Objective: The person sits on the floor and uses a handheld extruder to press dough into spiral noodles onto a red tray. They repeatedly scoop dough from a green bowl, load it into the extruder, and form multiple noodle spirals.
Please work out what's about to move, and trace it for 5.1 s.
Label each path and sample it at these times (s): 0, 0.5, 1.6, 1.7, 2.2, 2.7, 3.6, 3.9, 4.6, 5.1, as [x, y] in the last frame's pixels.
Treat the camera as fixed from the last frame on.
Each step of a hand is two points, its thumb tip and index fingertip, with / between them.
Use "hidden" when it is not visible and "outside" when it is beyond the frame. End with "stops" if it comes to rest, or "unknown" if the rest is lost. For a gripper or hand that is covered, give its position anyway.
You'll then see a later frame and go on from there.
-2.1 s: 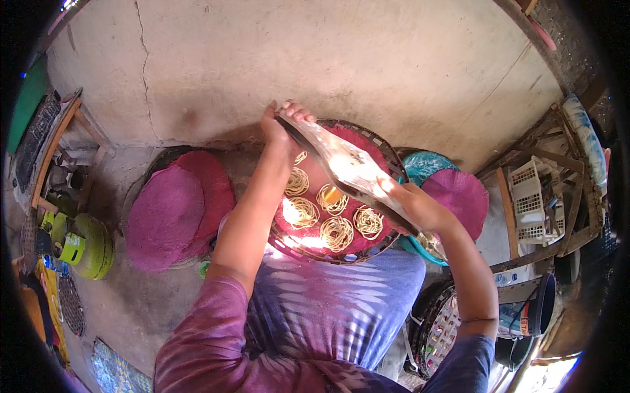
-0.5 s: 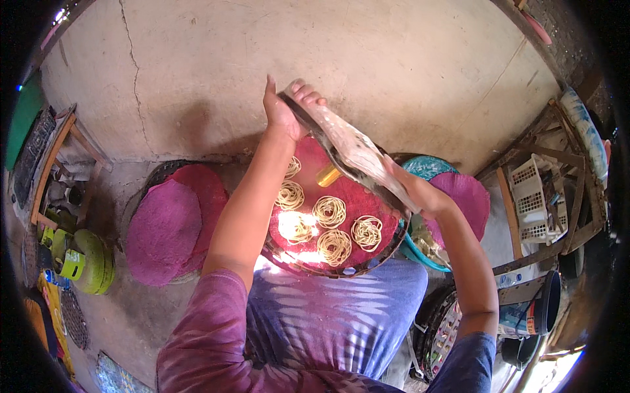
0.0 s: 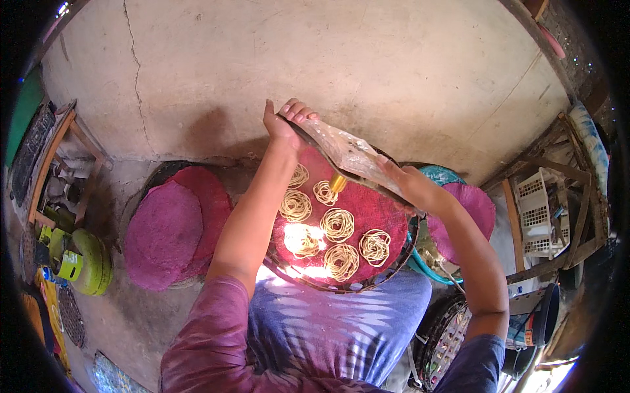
dark wooden extruder base with brass barrel: [343, 174] [351, 178] [390, 186] [380, 201] [218, 334] [222, 332] [224, 331] [219, 329] [221, 320] [270, 326]
pale wooden extruder plunger: [352, 155] [361, 162] [403, 177] [395, 188] [255, 329] [260, 330] [261, 330] [260, 329] [257, 321] [270, 300]
spiral of noodle dough: [297, 175] [297, 175] [297, 175] [297, 175] [297, 175] [297, 175] [297, 175] [297, 175] [343, 158] [367, 161]
left hand: [265, 96]/[282, 110] [283, 97]/[296, 113] [331, 180]/[329, 157] [341, 169]/[341, 137] [183, 331]/[260, 321] [206, 336]/[263, 323] [209, 336]/[265, 324] [203, 336]/[260, 323] [197, 315]/[254, 309] [285, 338]/[293, 315]
right hand: [380, 158]/[387, 196] [390, 168]/[393, 202] [433, 203]/[414, 224] [430, 226]/[410, 236] [393, 246]/[393, 233] [394, 234]/[393, 233] [388, 252]/[378, 244] [388, 252]/[378, 242] [349, 280]/[339, 274] [301, 333]/[308, 316]

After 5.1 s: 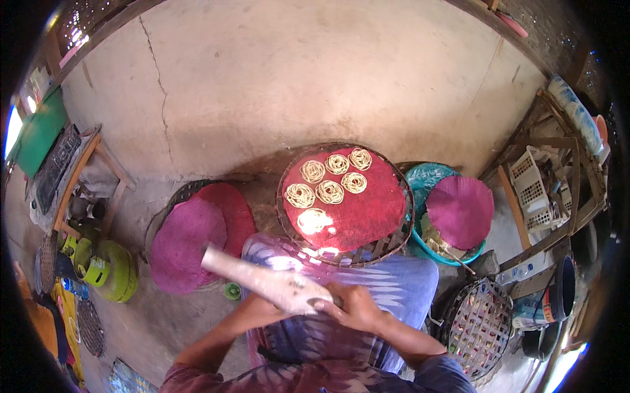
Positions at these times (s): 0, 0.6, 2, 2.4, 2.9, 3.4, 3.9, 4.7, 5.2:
dark wooden extruder base with brass barrel: [290, 303] [326, 266] [201, 249] [210, 250] [213, 261] [204, 218] [317, 238] [271, 205] [299, 227]
pale wooden extruder plunger: [290, 289] [351, 277] [261, 260] stops
dough-covered spatula: [455, 257] [455, 257] [453, 235] [382, 172] [377, 163] [409, 189] [339, 242] [323, 224] [327, 234]
spiral of noodle dough: [360, 158] [360, 158] [360, 158] [360, 156] [360, 149] [386, 152] [321, 244] [274, 203] hidden
left hand: [305, 313]/[311, 292] [334, 301]/[339, 293] [224, 249]/[216, 240] [230, 248]/[226, 243] [233, 256]/[227, 248] [237, 223]/[226, 205] [304, 231]/[298, 217] [278, 208]/[270, 193] [290, 222]/[281, 209]
right hand: [318, 304]/[324, 293] [304, 360]/[273, 343] [467, 247]/[467, 244] [402, 191]/[397, 178] [394, 184]/[389, 167] [430, 211]/[418, 213] [375, 263]/[353, 241] [360, 266]/[354, 244] [370, 255]/[355, 240]

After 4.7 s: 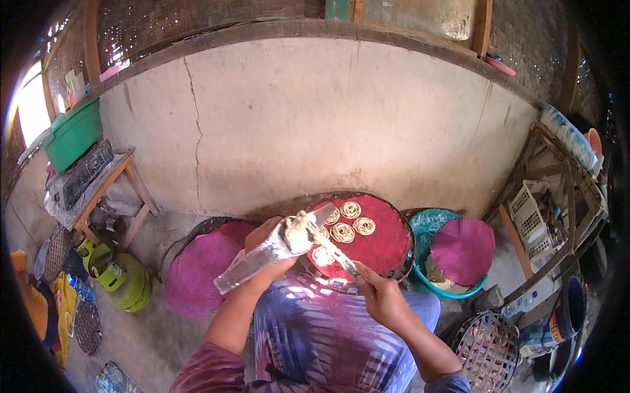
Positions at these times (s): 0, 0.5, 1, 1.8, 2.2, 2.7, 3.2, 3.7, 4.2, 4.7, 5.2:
dark wooden extruder base with brass barrel: [292, 236] [315, 255] [302, 249] [257, 214] [224, 224] [246, 233] [299, 272] [326, 318] [342, 322] [367, 246] [359, 244]
pale wooden extruder plunger: [241, 263] [241, 263] [241, 263] [241, 263] [241, 263] [241, 263] [374, 274] [335, 275] [373, 296] [366, 221] [354, 219]
dough-covered spatula: [335, 253] [337, 256] [331, 259] [319, 282] [369, 285] [455, 290] [465, 280] stops
left hand: [298, 239]/[293, 226] [308, 250]/[301, 239] [300, 249]/[292, 240] [261, 224]/[262, 224] [229, 224]/[229, 231] [251, 235]/[253, 241] [313, 276]/[310, 258] [336, 336]/[347, 314] [337, 329]/[360, 274] [328, 179]/[353, 178] [300, 184]/[320, 182]
right hand: [364, 288]/[360, 270] [372, 274]/[360, 263] [373, 279]/[357, 261] [370, 275]/[349, 265] [415, 292]/[402, 286] [419, 282]/[419, 274] [419, 284]/[383, 310] [368, 332]/[385, 275] [415, 337]/[371, 358] [415, 236]/[391, 272] [405, 240]/[398, 262]

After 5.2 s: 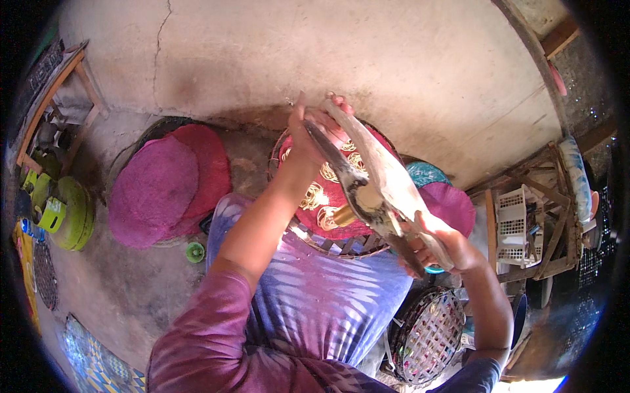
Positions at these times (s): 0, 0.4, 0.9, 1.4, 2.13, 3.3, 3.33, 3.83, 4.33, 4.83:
dark wooden extruder base with brass barrel: [362, 199] [360, 201] [378, 207] [390, 201] [416, 246] [420, 243] [419, 244] [424, 247] [423, 246] [430, 247]
pale wooden extruder plunger: [392, 184] [393, 193] [448, 219] [461, 220] [474, 265] [473, 262] [473, 262] [474, 264] [470, 265] [466, 269]
left hand: [295, 91]/[325, 96] [299, 90]/[327, 100] [352, 174]/[356, 183] [336, 209]/[334, 201] [341, 213]/[340, 208] [322, 196]/[324, 193] [321, 197]/[324, 194] [265, 182]/[258, 180] [217, 302]/[207, 289] [328, 253]/[328, 245]
right hand: [424, 216]/[400, 234] [420, 226]/[396, 239] [430, 240]/[396, 243] [432, 240]/[401, 239] [431, 283]/[396, 260] stops

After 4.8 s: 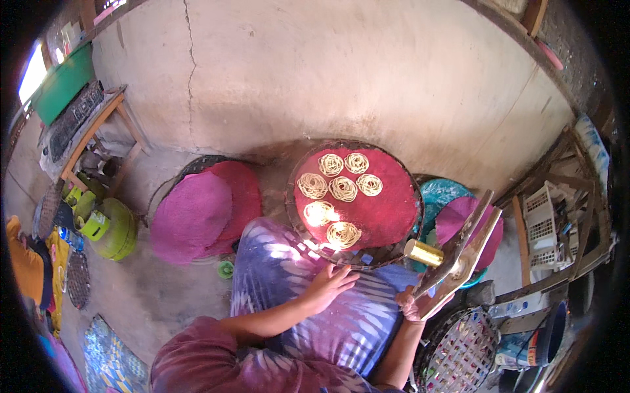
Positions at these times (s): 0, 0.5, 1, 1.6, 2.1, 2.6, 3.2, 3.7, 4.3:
dark wooden extruder base with brass barrel: [448, 259] [452, 263] [371, 261] [344, 182] [341, 178] [365, 191] [381, 189] [351, 211] [354, 215]
pale wooden extruder plunger: [467, 267] [470, 268] [415, 249] [365, 168] [363, 167] [388, 183] [406, 186] [379, 198] [371, 197]
round woven tray with red mat: [354, 203] [345, 208] stops
left hand: [342, 267]/[344, 261] [279, 221]/[280, 224] [325, 145]/[360, 135] [294, 112]/[314, 115] [286, 102]/[307, 107] [331, 137]/[349, 149] [340, 200]/[343, 181] [281, 112]/[320, 119] [283, 131]/[306, 136]
right hand: [451, 294]/[416, 274] [448, 295]/[412, 276] [432, 285]/[379, 278] [393, 183]/[382, 205] [396, 189]/[388, 194] [410, 203]/[391, 220] [425, 211]/[404, 225] [414, 218]/[389, 249] [404, 228]/[396, 249]

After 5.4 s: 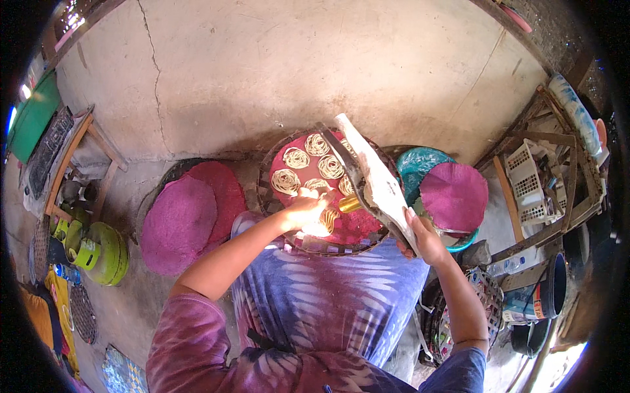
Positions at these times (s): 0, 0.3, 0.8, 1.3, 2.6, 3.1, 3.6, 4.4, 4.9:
dark wooden extruder base with brass barrel: [362, 194] [375, 195] [365, 197] [369, 191] [398, 194] [431, 225] [430, 225] [436, 223] [441, 223]
pale wooden extruder plunger: [383, 185] [395, 187] [380, 182] [382, 176] [413, 191] [442, 230] [440, 230] [446, 227] [451, 224]
left hand: [330, 196]/[322, 204] [320, 219]/[322, 191] [307, 115]/[328, 123] [306, 114]/[322, 122] [353, 204]/[353, 195] [347, 207]/[355, 201] [346, 204]/[359, 203] [352, 268]/[356, 274] [276, 212]/[276, 218]
right hand: [411, 208]/[395, 231] [424, 213]/[405, 236] [407, 188]/[397, 224] [409, 183]/[410, 222] [432, 215]/[414, 235] [436, 252]/[409, 253] [433, 252]/[408, 254] [436, 251]/[411, 252] [440, 248]/[417, 249]

